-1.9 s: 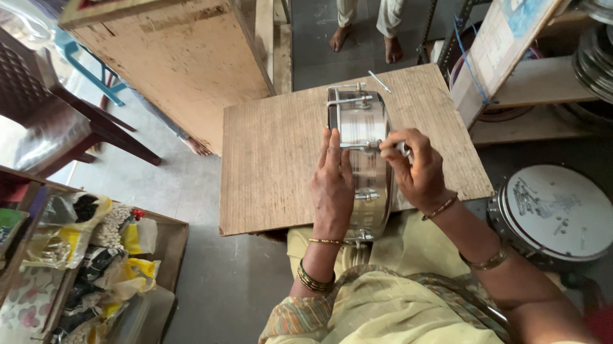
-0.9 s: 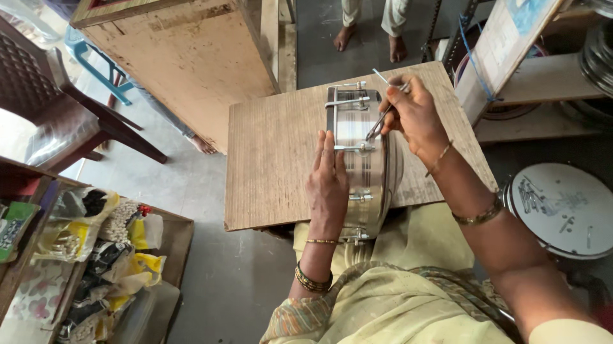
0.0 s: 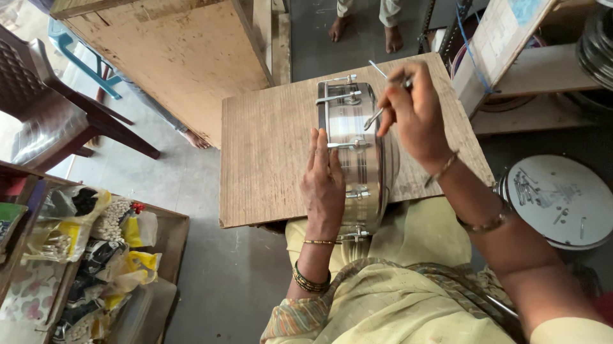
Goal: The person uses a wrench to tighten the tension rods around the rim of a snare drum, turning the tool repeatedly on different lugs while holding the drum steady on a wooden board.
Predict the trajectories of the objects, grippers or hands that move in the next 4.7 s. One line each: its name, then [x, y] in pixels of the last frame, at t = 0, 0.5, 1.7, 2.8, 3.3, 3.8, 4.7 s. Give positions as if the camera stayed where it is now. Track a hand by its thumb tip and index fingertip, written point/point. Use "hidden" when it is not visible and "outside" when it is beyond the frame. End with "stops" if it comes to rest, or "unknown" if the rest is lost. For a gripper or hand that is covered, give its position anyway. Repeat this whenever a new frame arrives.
silver open-ended wrench: [387, 105] [377, 118] [374, 148] [378, 116] [368, 152] [381, 109] [386, 129]
right hand: [392, 87]/[393, 82] [374, 93]/[373, 93] [374, 153]/[375, 151] [378, 96]/[375, 90] [368, 159]/[370, 151] [380, 87]/[377, 78] [378, 126]/[380, 106]

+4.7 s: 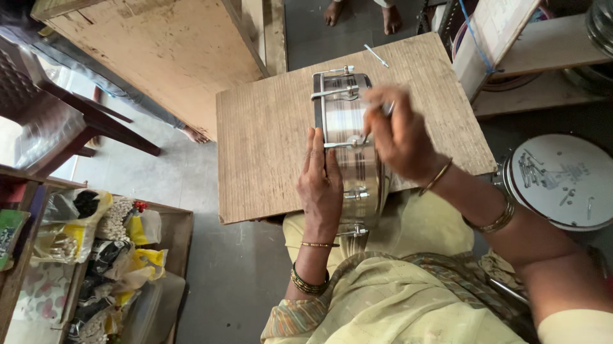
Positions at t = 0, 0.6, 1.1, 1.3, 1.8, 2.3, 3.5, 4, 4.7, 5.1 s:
silver open-ended wrench: [377, 120] [365, 103] [368, 123] [373, 106] [363, 124] [369, 104] [355, 130] [347, 104] [328, 144] [339, 120]
left hand: [330, 152]/[318, 130] [328, 152]/[315, 130] [323, 154]/[309, 132] [326, 158]/[312, 136] [329, 154]/[315, 132] [326, 144]/[311, 123] [328, 144]/[314, 122] [320, 143]/[306, 122] [316, 143]/[300, 121] [322, 137]/[309, 114]
right hand: [369, 118]/[369, 97] [359, 82]/[357, 73] [360, 114]/[359, 97] [369, 82]/[367, 71] [358, 120]/[358, 104] [365, 88]/[362, 71] [355, 126]/[352, 109] [339, 89]/[336, 70] [328, 151]/[321, 152] [336, 116]/[335, 103]

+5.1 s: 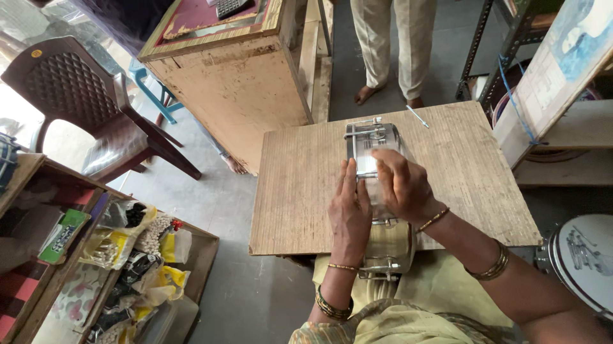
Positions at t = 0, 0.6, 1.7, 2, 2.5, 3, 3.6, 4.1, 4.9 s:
silver open-ended wrench: [381, 168] [407, 151] [412, 153] [404, 147] [419, 162] [419, 158] [413, 178] [413, 149] [414, 168]
left hand: [362, 180]/[353, 159] [362, 182]/[354, 159] [375, 179]/[360, 169] [375, 180]/[364, 172] stops
right hand: [379, 164]/[380, 153] [405, 141]/[407, 119] [410, 136]/[414, 118] [398, 130]/[396, 117] [414, 151]/[417, 134] [415, 147]/[418, 128] [407, 173]/[411, 164] [409, 132]/[408, 115] [411, 160]/[418, 142]

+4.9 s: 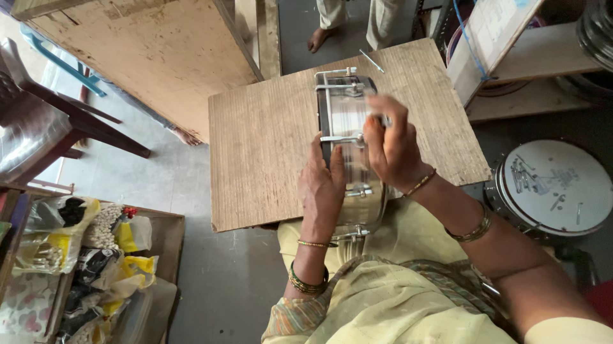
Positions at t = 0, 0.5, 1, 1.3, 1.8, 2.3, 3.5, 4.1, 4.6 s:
silver open-ended wrench: [376, 128] [374, 113] [368, 113] [359, 104] [361, 107] [362, 98] [379, 113] [394, 143] [378, 132]
chrome snare drum with red head: [352, 155] [345, 155] [340, 155] [334, 157] [336, 159] [340, 157] [356, 161] [364, 164] [350, 169]
left hand: [338, 150]/[321, 135] [327, 145]/[310, 134] [329, 160]/[311, 147] [326, 162]/[306, 148] [327, 163]/[306, 148] [331, 160]/[314, 149] [342, 156]/[324, 138] [349, 157]/[330, 143] [338, 170]/[318, 153]
right hand: [372, 119]/[377, 98] [369, 110]/[372, 84] [359, 98]/[358, 80] [348, 93]/[345, 81] [350, 96]/[348, 80] [352, 82]/[351, 74] [368, 95]/[368, 79] [386, 134]/[392, 126] [372, 115]/[372, 101]

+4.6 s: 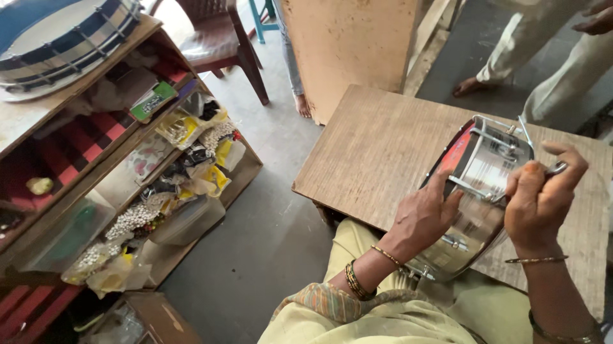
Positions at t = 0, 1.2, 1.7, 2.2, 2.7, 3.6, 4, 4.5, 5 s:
silver open-ended wrench: [529, 183] [560, 208] hidden hidden hidden [549, 211] [505, 197] [512, 162] [504, 165]
chrome snare drum with red head: [471, 199] [449, 204] [451, 207] [449, 213] [460, 201] [468, 189] stops
left hand: [460, 193]/[448, 169] [443, 160]/[429, 135] [440, 175]/[424, 145] [433, 190]/[421, 156] [434, 203]/[427, 169] [437, 185]/[429, 151] stops
right hand: [534, 164]/[544, 153] [580, 195]/[571, 200] [454, 269]/[459, 277] [438, 271]/[451, 282] [452, 243]/[455, 249] [563, 204]/[581, 187] [499, 194]/[514, 184] [524, 141]/[538, 120] [502, 153]/[524, 127]

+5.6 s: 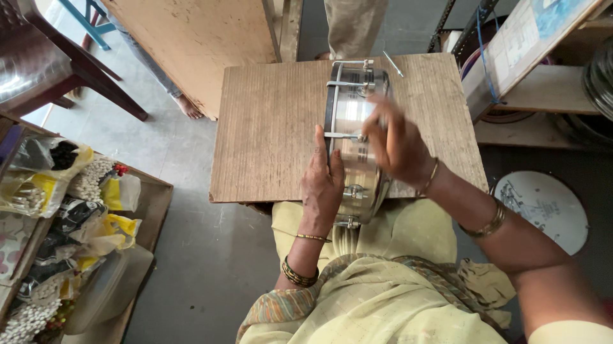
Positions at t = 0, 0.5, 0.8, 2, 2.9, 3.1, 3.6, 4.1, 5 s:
silver open-ended wrench: [374, 125] [370, 138] [386, 100] [389, 100] [377, 139] [386, 102] [387, 107] [398, 123] [412, 100]
chrome snare drum with red head: [357, 145] [360, 146] [363, 145] [365, 146] [362, 145] [366, 143] [366, 144] stops
left hand: [338, 153]/[316, 125] [340, 154]/[318, 127] [340, 154]/[319, 125] [341, 154]/[320, 126] [342, 155]/[322, 128] [341, 153]/[322, 126] [344, 154]/[323, 126] [351, 153]/[331, 124] [350, 155]/[331, 126]
right hand: [369, 118]/[373, 86] [369, 139]/[376, 126] [385, 76]/[389, 53] [388, 81]/[393, 56] [376, 139]/[396, 128] [385, 84]/[391, 54] [384, 96]/[392, 66] [389, 117]/[396, 93] [407, 96]/[425, 60]

